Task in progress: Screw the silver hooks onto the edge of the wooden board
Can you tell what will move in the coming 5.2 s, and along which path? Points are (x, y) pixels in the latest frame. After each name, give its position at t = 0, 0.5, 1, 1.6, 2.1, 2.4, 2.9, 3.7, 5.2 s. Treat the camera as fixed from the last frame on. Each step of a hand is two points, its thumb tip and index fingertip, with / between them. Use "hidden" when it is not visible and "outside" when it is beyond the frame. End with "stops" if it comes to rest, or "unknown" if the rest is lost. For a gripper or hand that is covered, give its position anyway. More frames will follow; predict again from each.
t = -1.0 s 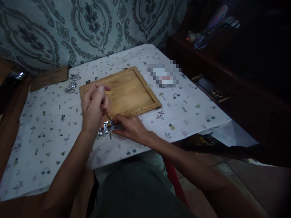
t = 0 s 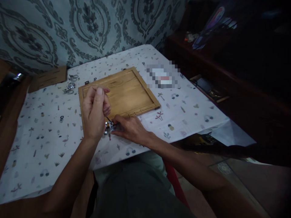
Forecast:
left hand: (102, 85)/(109, 93) (108, 89)/(112, 95) (102, 89)/(106, 93) (105, 90)/(107, 95) (98, 87)/(101, 94) (98, 83)/(105, 94) (105, 85)/(108, 95) (101, 85)/(104, 96) (97, 83)/(104, 95)

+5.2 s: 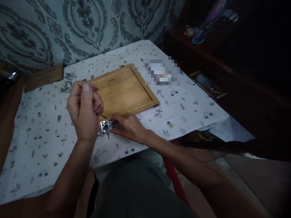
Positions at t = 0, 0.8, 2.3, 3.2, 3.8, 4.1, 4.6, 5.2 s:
left hand: (91, 80)/(99, 92) (89, 85)/(92, 93) (100, 84)/(106, 92) (90, 86)/(100, 97) (97, 87)/(104, 95) (102, 86)/(103, 94) (96, 88)/(99, 95) (93, 88)/(100, 98)

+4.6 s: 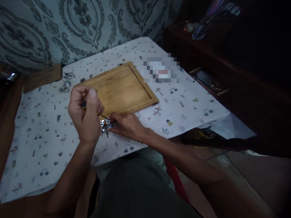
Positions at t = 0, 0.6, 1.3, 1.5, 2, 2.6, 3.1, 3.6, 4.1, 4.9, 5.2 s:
left hand: (93, 87)/(96, 94) (89, 87)/(97, 96) (95, 86)/(101, 94) (97, 83)/(102, 93) (92, 87)/(97, 91) (86, 88)/(93, 95) (91, 88)/(97, 94) (96, 83)/(101, 91) (89, 83)/(94, 89) (82, 86)/(92, 94) (85, 86)/(94, 95)

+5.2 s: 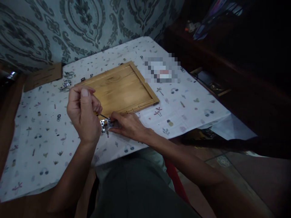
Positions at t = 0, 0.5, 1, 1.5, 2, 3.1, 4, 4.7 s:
yellow and black screwdriver: (100, 114) (101, 116) (97, 113) (94, 118) (96, 117) (100, 114) (103, 115) (101, 110)
left hand: (85, 85)/(95, 94) (97, 85)/(102, 93) (88, 84)/(95, 90) (77, 87)/(92, 96) (79, 87)/(93, 96) (95, 84)/(101, 91) (91, 80)/(102, 92) (88, 83)/(100, 87)

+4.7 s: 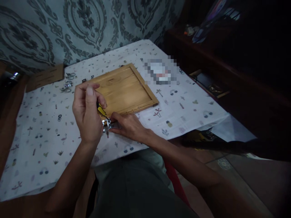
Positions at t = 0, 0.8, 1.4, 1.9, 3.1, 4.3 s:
yellow and black screwdriver: (101, 110) (100, 113) (98, 113) (99, 114) (104, 115) (100, 110)
left hand: (89, 84)/(101, 88) (76, 74)/(100, 92) (70, 74)/(98, 91) (70, 80)/(95, 92) (103, 83)/(110, 93) (95, 82)/(105, 91)

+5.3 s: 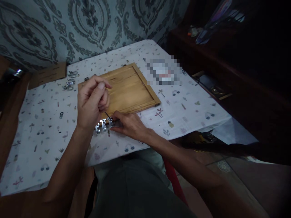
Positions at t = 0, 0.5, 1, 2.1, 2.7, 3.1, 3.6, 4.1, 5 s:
yellow and black screwdriver: (105, 111) (102, 113) (103, 113) (101, 113) (101, 112) (106, 113) (108, 112) (106, 112) (98, 110)
left hand: (105, 80)/(110, 87) (97, 79)/(102, 87) (96, 81)/(102, 89) (97, 84)/(102, 85) (93, 84)/(98, 87) (106, 85)/(109, 87) (113, 86)/(116, 89) (105, 81)/(109, 89) (102, 81)/(103, 87)

